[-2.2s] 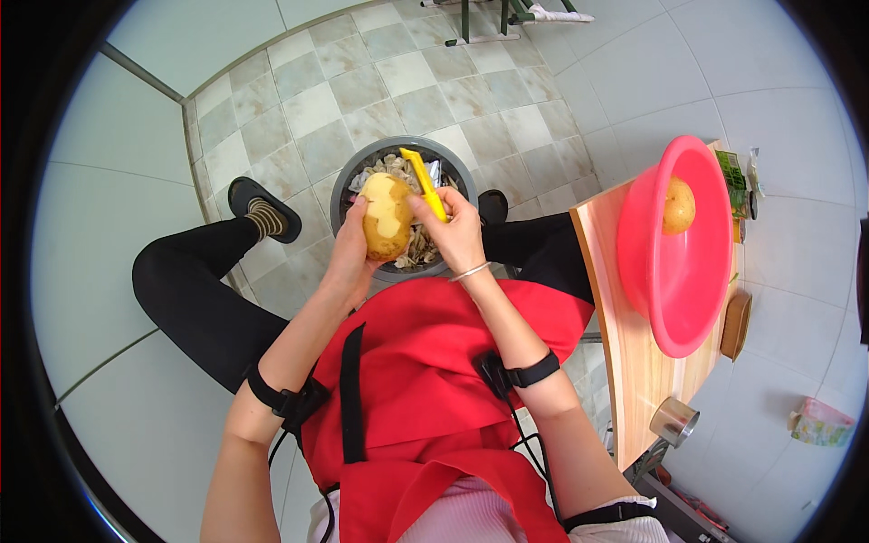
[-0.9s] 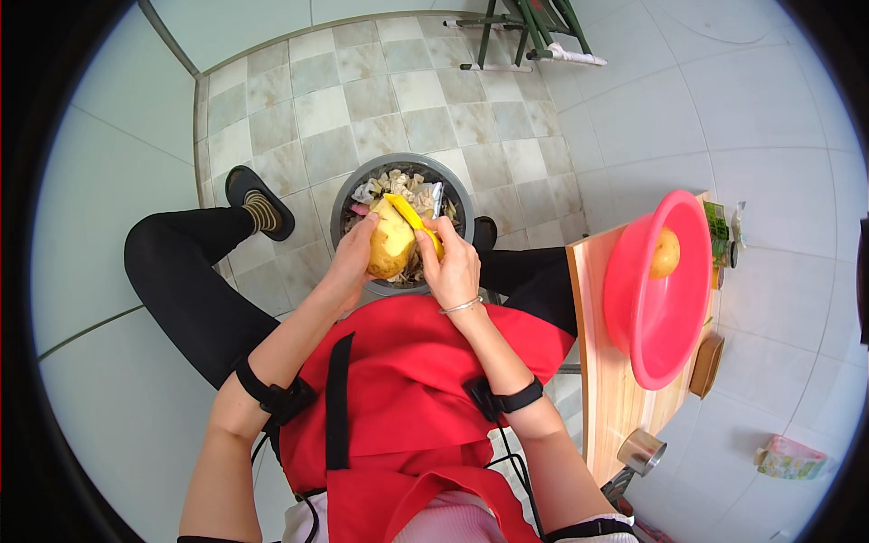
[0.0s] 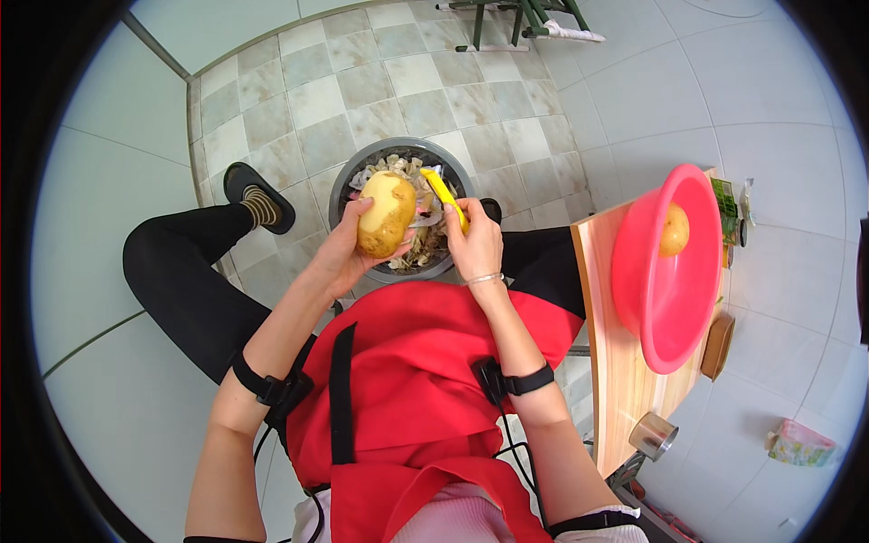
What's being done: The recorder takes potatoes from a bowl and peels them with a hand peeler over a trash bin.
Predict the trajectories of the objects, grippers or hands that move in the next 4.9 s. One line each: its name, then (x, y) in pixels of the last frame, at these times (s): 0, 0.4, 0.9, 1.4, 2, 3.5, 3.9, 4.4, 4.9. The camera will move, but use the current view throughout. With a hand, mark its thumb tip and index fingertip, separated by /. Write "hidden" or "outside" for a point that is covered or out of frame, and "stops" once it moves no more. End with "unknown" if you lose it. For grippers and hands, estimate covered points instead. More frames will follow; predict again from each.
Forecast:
large partly peeled potato: (386, 214) (390, 224) (385, 231) (381, 236) (389, 226) (401, 208) (398, 217) (403, 224) (396, 225)
yellow hand peeler: (444, 195) (413, 219) (406, 205) (418, 203) (434, 190) (425, 199) (418, 192) (445, 187) (466, 181)
left hand: (369, 192)/(399, 204) (377, 203)/(400, 208) (374, 209)/(396, 220) (367, 217)/(387, 230) (367, 205)/(401, 212) (431, 231)/(409, 192) (424, 238)/(402, 199) (418, 258)/(412, 197) (409, 261)/(408, 198)
right hand: (446, 208)/(456, 209) (420, 228)/(431, 234) (413, 216)/(427, 219) (424, 208)/(437, 212) (442, 210)/(442, 217) (440, 232)/(438, 194) (433, 222)/(429, 186) (449, 199)/(435, 202) (438, 201)/(443, 194)

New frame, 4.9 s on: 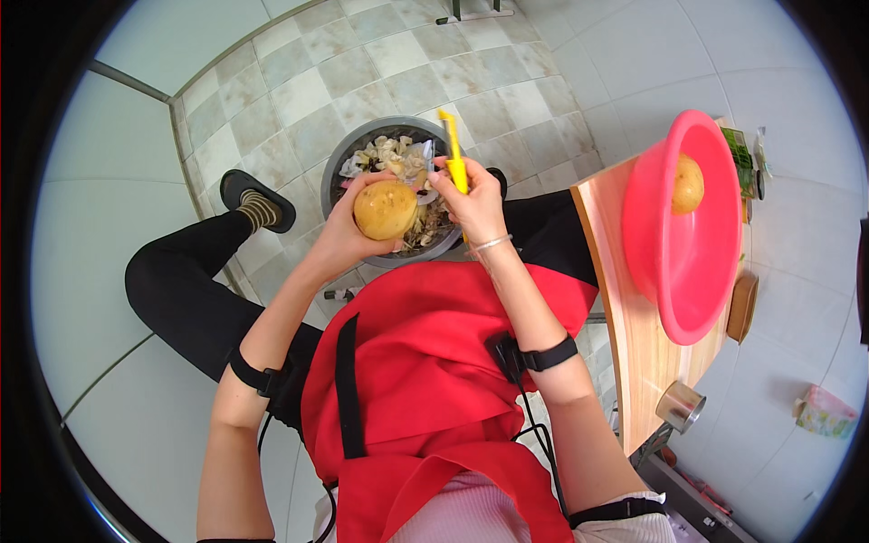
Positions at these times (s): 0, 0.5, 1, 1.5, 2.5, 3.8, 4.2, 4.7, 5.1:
large partly peeled potato: (386, 209) (385, 204) (364, 192) (378, 201) (385, 211) (379, 210) (373, 204) (398, 213) (384, 214)
yellow hand peeler: (455, 153) (423, 154) (398, 171) (400, 182) (432, 189) (415, 187) (398, 195) (422, 182) (440, 158)
left hand: (403, 245)/(395, 179) (399, 241)/(393, 180) (386, 218)/(362, 171) (394, 226)/(374, 179) (399, 243)/(393, 180) (397, 242)/(384, 185) (398, 228)/(378, 176) (414, 248)/(401, 187) (401, 248)/(389, 186)
right hand: (427, 178)/(432, 170) (422, 178)/(431, 166) (403, 188)/(410, 174) (411, 194)/(418, 186) (439, 179)/(428, 199) (421, 198)/(433, 187) (414, 204)/(428, 197) (432, 189)/(444, 184) (419, 181)/(422, 181)

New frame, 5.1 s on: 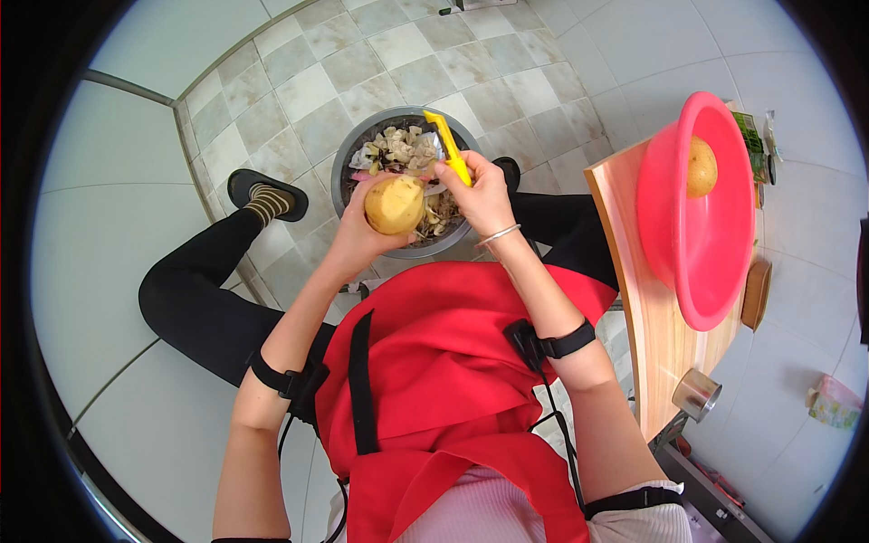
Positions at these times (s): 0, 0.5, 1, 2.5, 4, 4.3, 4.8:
large partly peeled potato: (394, 205) (386, 200) (383, 196) (373, 183) (383, 195) (384, 196) (390, 199)
yellow hand peeler: (449, 147) (436, 159) (414, 172) (393, 177) (416, 183) (397, 184) (429, 169)
left hand: (413, 239)/(397, 177) (407, 234)/(390, 173) (405, 227)/(386, 168) (347, 157)/(385, 160) (359, 168)/(392, 171) stops
right hand: (428, 171)/(432, 171) (435, 171)/(445, 169) (423, 183)/(430, 186) (401, 186)/(411, 185) (422, 192)/(433, 195) (402, 194)/(419, 192) (428, 174)/(445, 177)

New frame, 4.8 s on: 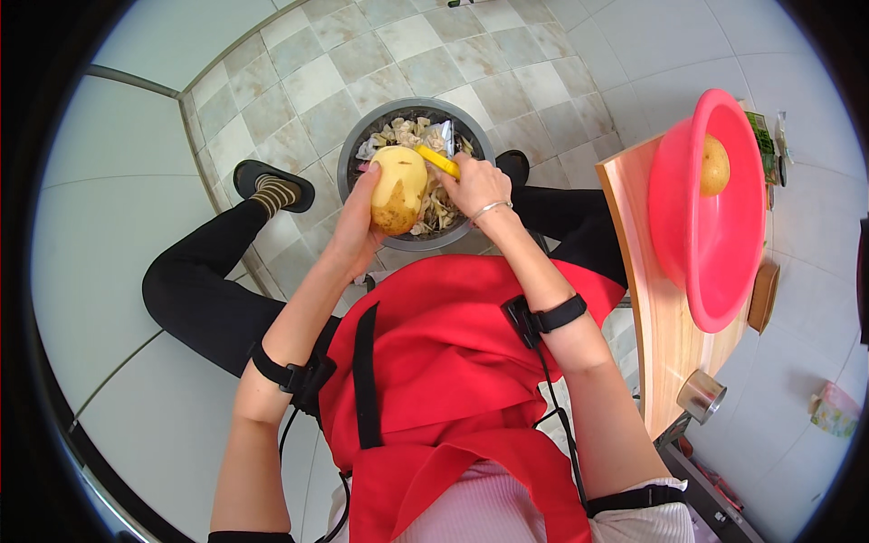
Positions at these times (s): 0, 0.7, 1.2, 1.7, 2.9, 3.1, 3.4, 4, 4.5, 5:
yellow hand peeler: (439, 160) (438, 144) (429, 172) (420, 176) (430, 156) (396, 191) (388, 179) (424, 145) (438, 149) (438, 189)
right hand: (438, 166)/(455, 169) (436, 154)/(461, 162) (429, 167)/(421, 189) (431, 186)/(439, 188) (431, 173)/(449, 179) (404, 198)/(430, 199) (394, 192)/(425, 194) (435, 155)/(443, 173) (446, 146)/(444, 186) (442, 153)/(435, 196)

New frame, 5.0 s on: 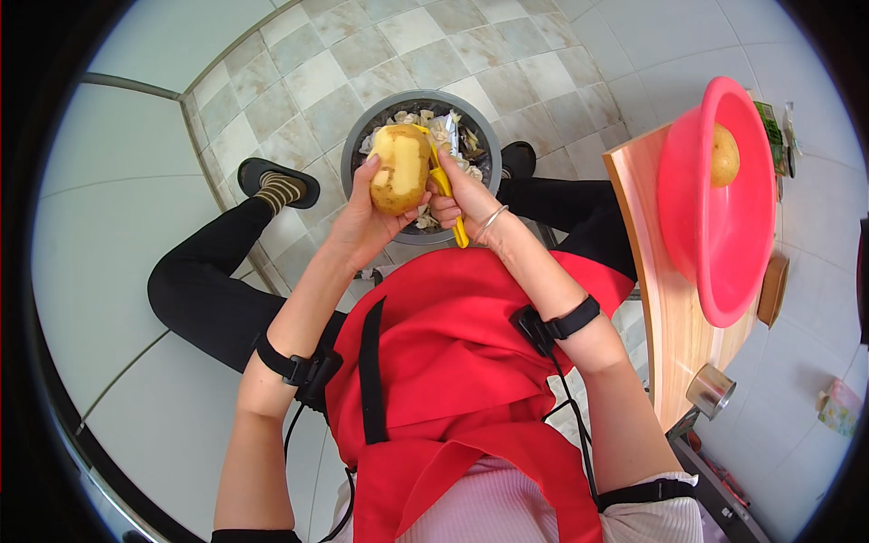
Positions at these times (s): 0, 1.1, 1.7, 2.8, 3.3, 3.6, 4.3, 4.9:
large partly peeled potato: (399, 170) (386, 174) (397, 192) (405, 171) (394, 178) (393, 177) (396, 185) (390, 187)
yellow hand peeler: (441, 182) (396, 170) (419, 149) (409, 170) (406, 141) (415, 127) (408, 161) (400, 159)
left hand: (372, 152)/(413, 160) (366, 156)/(395, 163) (378, 171)/(404, 185) (379, 156)/(412, 166) (369, 158)/(404, 176) (366, 160)/(406, 176) (412, 194)/(404, 166) (411, 192)/(404, 172)
right hand: (445, 145)/(438, 189) (399, 173)/(424, 184) (416, 151)/(437, 160) (416, 177)/(432, 178) (411, 150)/(430, 158) (426, 143)/(426, 169) (417, 173)/(433, 183) (406, 168)/(426, 184)

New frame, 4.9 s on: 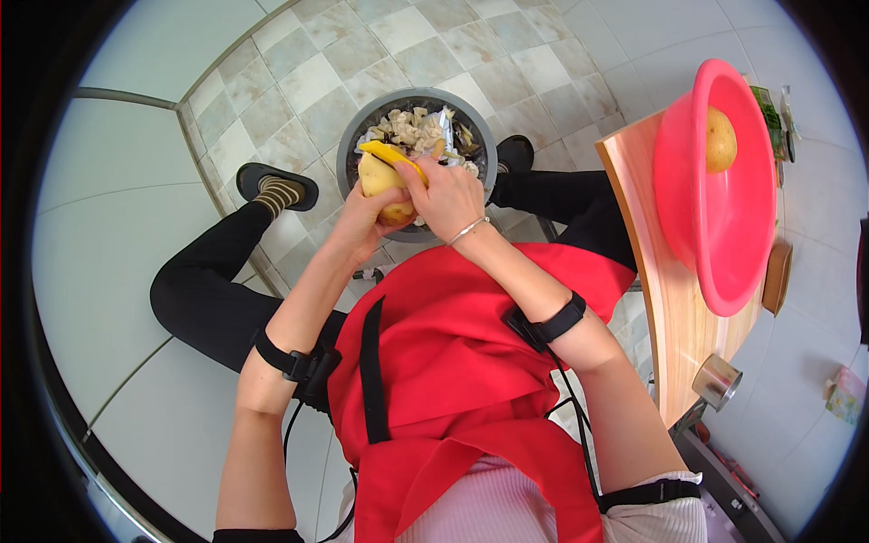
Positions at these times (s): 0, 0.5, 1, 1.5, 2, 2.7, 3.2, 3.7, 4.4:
large partly peeled potato: (386, 186) (392, 182) (389, 189) (387, 194) (391, 191) (413, 194) (405, 187) (386, 193) (400, 195)
yellow hand peeler: (394, 157) (429, 162) (408, 153) (391, 162) (429, 142) (424, 140) (444, 125) (422, 135) (406, 149)
left hand: (406, 190)/(399, 170) (406, 198)/(401, 166) (393, 182)/(402, 172) (396, 190)/(402, 183) (405, 198)/(406, 179) (423, 212)/(417, 180) (417, 207)/(409, 174) (403, 205)/(392, 180) (413, 212)/(403, 177)
right hand: (399, 166)/(420, 182) (415, 158)/(432, 167) (425, 167)/(439, 177) (401, 170)/(424, 178) (427, 161)/(449, 160) (421, 145)/(448, 158) (420, 148)/(432, 146) (418, 154)/(434, 158) (413, 154)/(434, 163)

